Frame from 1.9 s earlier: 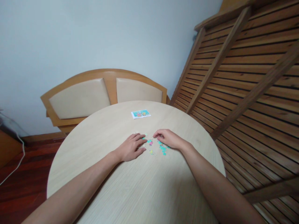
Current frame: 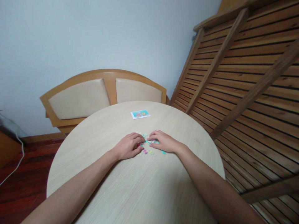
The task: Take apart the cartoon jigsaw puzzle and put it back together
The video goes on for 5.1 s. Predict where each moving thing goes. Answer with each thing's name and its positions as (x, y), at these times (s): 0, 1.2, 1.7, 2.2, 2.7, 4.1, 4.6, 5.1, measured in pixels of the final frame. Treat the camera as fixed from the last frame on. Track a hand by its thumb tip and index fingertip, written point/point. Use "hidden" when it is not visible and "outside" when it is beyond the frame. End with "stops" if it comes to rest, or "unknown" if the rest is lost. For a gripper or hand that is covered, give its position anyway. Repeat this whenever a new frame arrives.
small colorful jigsaw puzzle pieces: (149, 144) (149, 146) (130, 140) (111, 130) (114, 129) (112, 130) (112, 129) (119, 128)
left hand: (143, 148)/(146, 142) (145, 149)/(147, 136) (130, 126)/(133, 125) (107, 118)/(110, 119) (125, 129)/(121, 124) (141, 140)/(142, 132) (127, 129)/(120, 123) (125, 127)/(121, 123)
right hand: (150, 146)/(147, 142) (156, 169)/(158, 138) (119, 152)/(127, 132) (110, 122)/(110, 122) (135, 120)/(133, 123) unknown

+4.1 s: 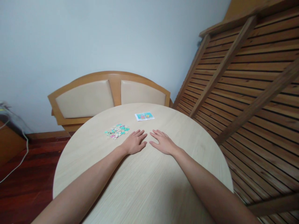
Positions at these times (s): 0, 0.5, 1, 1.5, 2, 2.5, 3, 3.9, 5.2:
small colorful jigsaw puzzle pieces: (118, 131) (118, 130) (124, 130) (146, 142) (145, 145) (144, 144) (145, 145) (145, 145) (147, 146)
left hand: (146, 143)/(147, 135) (132, 131)/(125, 125) (131, 129)/(126, 125) (151, 148)/(151, 137) (139, 131)/(142, 131) (137, 143)/(138, 140) (132, 145)/(136, 143) (140, 141)/(142, 139) (146, 143)/(146, 144)

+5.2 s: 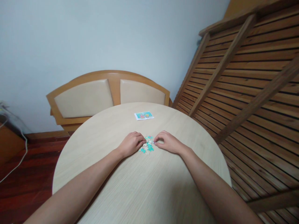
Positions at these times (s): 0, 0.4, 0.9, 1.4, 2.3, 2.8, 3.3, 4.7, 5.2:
left hand: (145, 142)/(146, 143) (141, 137)/(141, 139) (129, 133)/(130, 134) (136, 136)/(137, 136) (143, 141)/(143, 144) (144, 145)/(144, 148) (134, 132)/(135, 133) (140, 138)/(141, 139) (140, 137)/(142, 137)
right hand: (155, 144)/(154, 143) (156, 144)/(154, 143) (161, 141)/(158, 141) (159, 141)/(155, 139) (155, 136)/(153, 136) (156, 136)/(154, 136) (155, 137)/(153, 136) (156, 138)/(154, 139) (146, 143)/(142, 137)

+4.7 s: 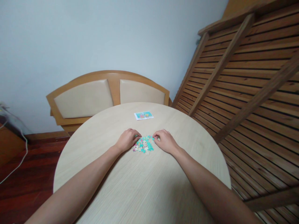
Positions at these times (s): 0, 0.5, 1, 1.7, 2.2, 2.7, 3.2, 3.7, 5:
left hand: (140, 138)/(141, 138) (140, 136)/(141, 136) (141, 137)/(143, 138) (146, 147)/(148, 145) (139, 135)/(140, 134) (138, 135)/(140, 135) (143, 145)/(145, 144) (141, 147)/(143, 147) (143, 147)/(141, 149)
right hand: (156, 138)/(153, 139) (146, 143)/(142, 136) (148, 141)/(145, 137) (151, 138)/(150, 133) (147, 143)/(144, 142) (146, 146)/(145, 144) (146, 147)/(146, 145) (146, 147)/(147, 146) (149, 136)/(150, 137)

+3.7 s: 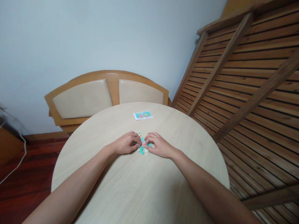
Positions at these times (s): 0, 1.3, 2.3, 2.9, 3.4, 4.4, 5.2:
left hand: (140, 147)/(142, 147) (142, 147)/(140, 149) (138, 140)/(139, 140) (132, 147)/(132, 147) (130, 147)/(130, 149) (131, 146)/(130, 148) (134, 152)/(132, 151)
right hand: (145, 147)/(146, 146) (148, 136)/(149, 137) (146, 146)/(145, 145) (148, 148)/(147, 149) (157, 147)/(155, 148) (148, 151)/(148, 150) (147, 151)/(146, 150)

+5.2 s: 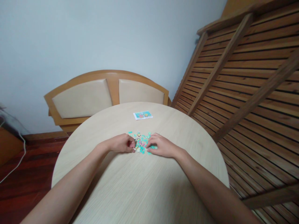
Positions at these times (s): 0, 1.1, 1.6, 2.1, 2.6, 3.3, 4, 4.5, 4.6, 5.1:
left hand: (134, 152)/(131, 150) (127, 148)/(126, 149) (138, 152)/(141, 148) (139, 145)/(138, 150) (138, 143)/(136, 145) (144, 146)/(145, 137) (138, 138)/(137, 130) (141, 143)/(138, 131) (142, 144)/(139, 132) (141, 140)/(141, 132)
right hand: (147, 151)/(146, 150) (145, 150)/(141, 147) (147, 147)/(143, 146) (159, 137)/(156, 136) (151, 145)/(149, 136) (150, 143)/(151, 133) (143, 159)/(140, 141) unknown

